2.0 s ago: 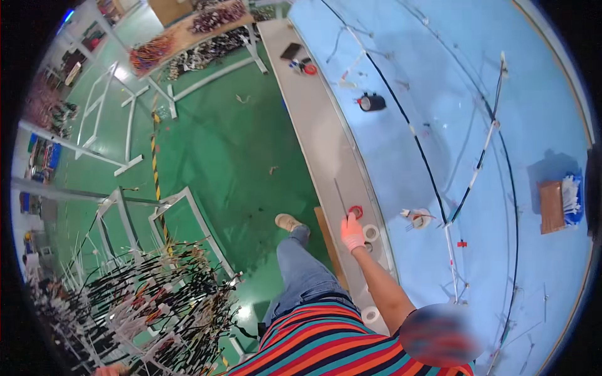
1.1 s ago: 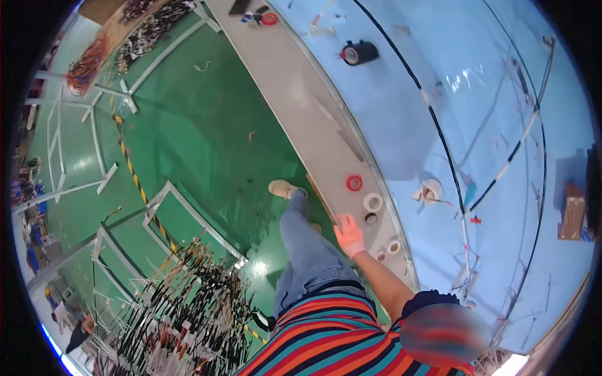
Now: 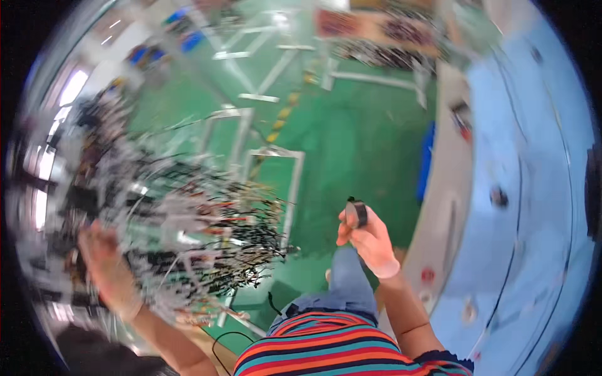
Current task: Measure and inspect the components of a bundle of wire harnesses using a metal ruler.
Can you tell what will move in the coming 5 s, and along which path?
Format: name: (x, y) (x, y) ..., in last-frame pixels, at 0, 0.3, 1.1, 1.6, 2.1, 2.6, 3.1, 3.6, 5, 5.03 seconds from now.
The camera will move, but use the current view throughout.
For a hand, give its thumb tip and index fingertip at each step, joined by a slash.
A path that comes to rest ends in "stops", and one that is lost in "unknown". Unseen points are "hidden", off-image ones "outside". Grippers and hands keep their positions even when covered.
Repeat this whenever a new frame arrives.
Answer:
black tape roll: (356, 214) (152, 195) (85, 217) (78, 235) (89, 226) (89, 228) (100, 236) (112, 248) (117, 260) (119, 257)
black wire harness with white ties: hidden (96, 232) (98, 214) (98, 213) (98, 216) (133, 204) (116, 206) (121, 214) (134, 234) (134, 236)
left hand: (86, 251)/(84, 220) (85, 251)/(90, 221) (108, 230)/(100, 215) (115, 225)/(94, 219) (116, 230)/(102, 225) (147, 224)/(143, 215) (143, 233)/(131, 226) (141, 239)/(133, 229) (150, 257)/(150, 248) (149, 257)/(148, 249)
right hand: (357, 226)/(349, 224) (179, 200)/(188, 192) (106, 213)/(99, 206) (99, 234)/(92, 222) (100, 218)/(100, 215) (109, 229)/(106, 222) (104, 237)/(100, 206) (130, 241)/(122, 211) (132, 249)/(127, 240) (137, 248)/(131, 238)

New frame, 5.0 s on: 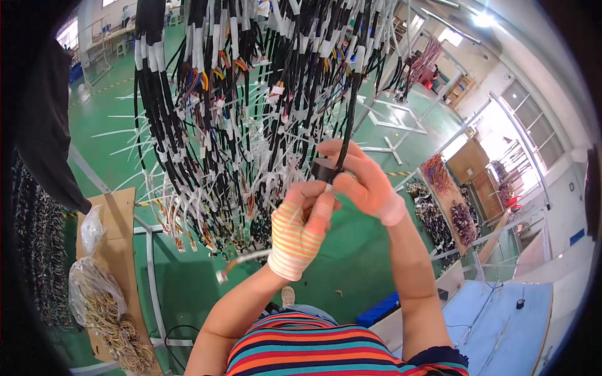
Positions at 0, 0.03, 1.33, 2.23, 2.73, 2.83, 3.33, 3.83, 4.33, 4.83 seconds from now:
metal ruler: hidden hidden hidden hidden (373, 356) (373, 356) (373, 353) (388, 313) (408, 231) (317, 201)
black tape roll: (326, 170) (331, 172) (349, 181) hidden hidden hidden hidden hidden hidden hidden
black wire harness with white ties: (336, 171) (333, 172) (341, 173) (301, 203) (296, 153) (288, 145) (256, 149) (266, 168) (273, 141) (310, 176)
left hand: (326, 197)/(325, 190) (326, 196)/(324, 188) (329, 197)/(329, 191) (313, 184)/(314, 180) (289, 145)/(295, 149) (280, 137)/(282, 143) (248, 155)/(257, 155) (264, 178)/(267, 179) (277, 149)/(279, 151) (314, 204)/(315, 199)
right hand: (331, 179)/(325, 165) (335, 183)/(329, 169) (331, 189)/(338, 188) (280, 229)/(285, 226) (340, 353)/(338, 355) (330, 368)/(328, 372) (354, 362)/(359, 364) (363, 353)/(364, 356) (404, 228)/(395, 226) (312, 217)/(330, 199)

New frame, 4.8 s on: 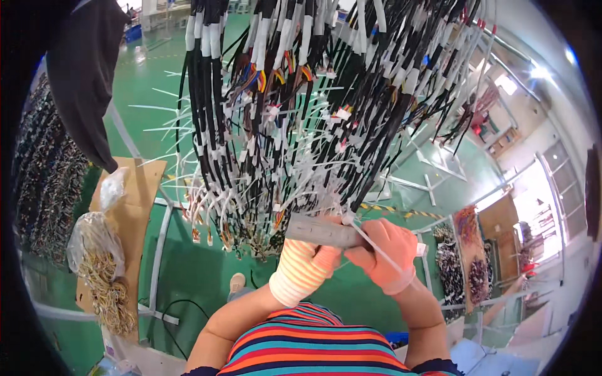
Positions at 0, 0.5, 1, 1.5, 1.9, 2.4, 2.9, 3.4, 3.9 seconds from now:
metal ruler: (350, 237) (358, 237) (360, 239) (359, 249) (409, 237) (407, 209) (421, 230) (401, 183) (401, 189)
black wire harness with white ties: (352, 212) (362, 217) (359, 218) (356, 217) (369, 206) (399, 197) hidden hidden hidden
left hand: (349, 244)/(350, 236) (341, 240)/(348, 227) (348, 246)/(352, 237) (347, 238)/(352, 236) (357, 229)/(363, 214) (342, 167)/(336, 165) (345, 217)/(352, 218) (351, 207)/(360, 212) (344, 210)/(354, 218)
right hand: (341, 253)/(365, 239) (343, 246)/(378, 237) (338, 258)/(370, 230) (346, 255)/(370, 231) (370, 221)/(375, 214) (389, 206)/(390, 209) (392, 212)/(389, 204) (372, 177)/(369, 182) (370, 184)/(362, 187)

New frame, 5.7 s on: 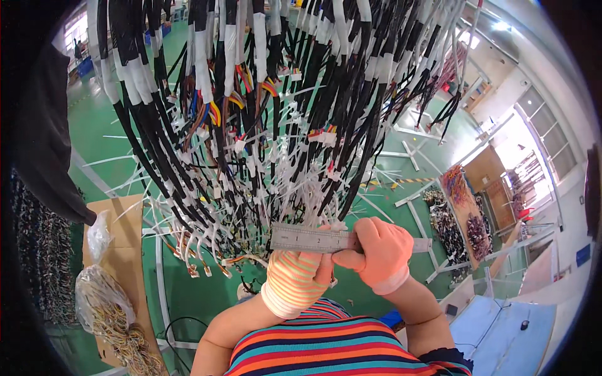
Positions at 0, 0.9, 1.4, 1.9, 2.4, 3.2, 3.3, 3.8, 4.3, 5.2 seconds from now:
metal ruler: (350, 242) (344, 241) (349, 235) (365, 228) (390, 226) (337, 246) (332, 245) (328, 239) (321, 248) (377, 210)
black wire harness with white ties: (339, 222) (336, 225) (342, 219) (356, 209) (360, 199) hidden hidden hidden hidden hidden
black wire harness with white ties: hidden hidden hidden hidden hidden (308, 226) (309, 227) (309, 226) (311, 231) (339, 219)
left hand: (324, 252)/(329, 229) (325, 251)/(331, 237) (337, 244)/(346, 232) (347, 236)/(340, 235) (305, 200)/(303, 184) (308, 252)/(305, 236) (308, 253)/(306, 240) (310, 256)/(313, 242) (293, 241)/(323, 233) (334, 249)/(335, 226)
right hand: (324, 258)/(362, 242) (326, 266)/(355, 235) (330, 253)/(360, 224) (345, 237)/(381, 236) (385, 228)/(392, 236) (320, 269)/(355, 249) (311, 266)/(349, 244) (305, 265)/(341, 233) (307, 280)/(332, 229) (334, 213)/(335, 212)

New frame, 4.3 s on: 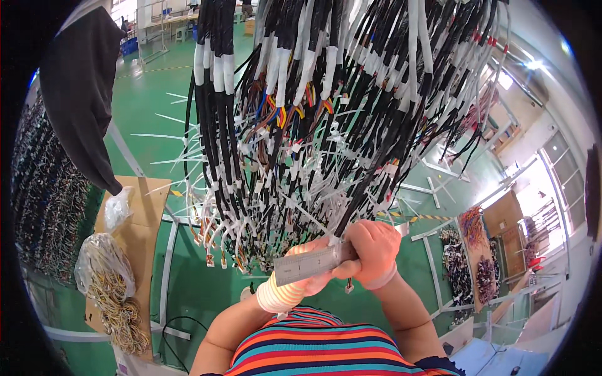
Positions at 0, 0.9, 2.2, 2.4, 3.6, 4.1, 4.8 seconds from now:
metal ruler: (342, 253) (397, 226) (363, 200) (417, 213) (366, 279) (337, 276) (330, 269)
black wire harness with white ties: (336, 238) (362, 231) hidden hidden hidden hidden hidden
left hand: (318, 243)/(345, 242) (353, 259)/(357, 237) (387, 212)/(371, 182) (363, 213)/(362, 196) (323, 286)/(326, 272) (309, 289)/(316, 271) (300, 286)/(311, 273)
right hand: (326, 278)/(354, 240) (360, 223)/(361, 223) (356, 213)/(373, 187) (407, 212)/(416, 192) (358, 290)/(359, 292) (326, 277)/(334, 274) (328, 269)/(329, 274)

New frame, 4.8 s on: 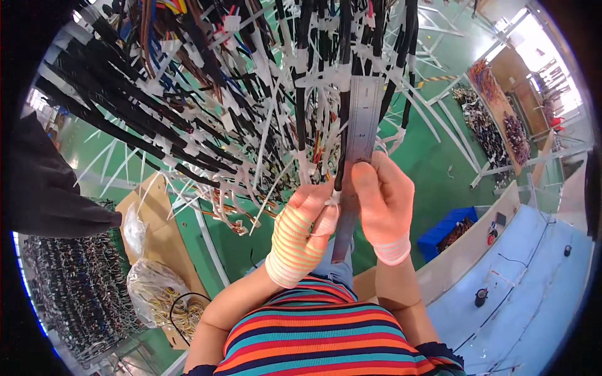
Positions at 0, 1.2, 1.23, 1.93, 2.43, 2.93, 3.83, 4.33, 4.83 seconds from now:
metal ruler: (353, 174) (363, 183) (362, 183) (354, 173) (349, 172) stops
black wire harness with white ties: (339, 180) (329, 180) (329, 180) (333, 184) (328, 184) stops
right hand: (350, 175)/(353, 182) (356, 188)/(354, 180) (353, 187)/(354, 182) (344, 172)/(347, 179) (338, 182)/(333, 178) (334, 184)/(331, 177) (335, 178)/(330, 176) (337, 169)/(337, 177) (338, 170)/(337, 173)

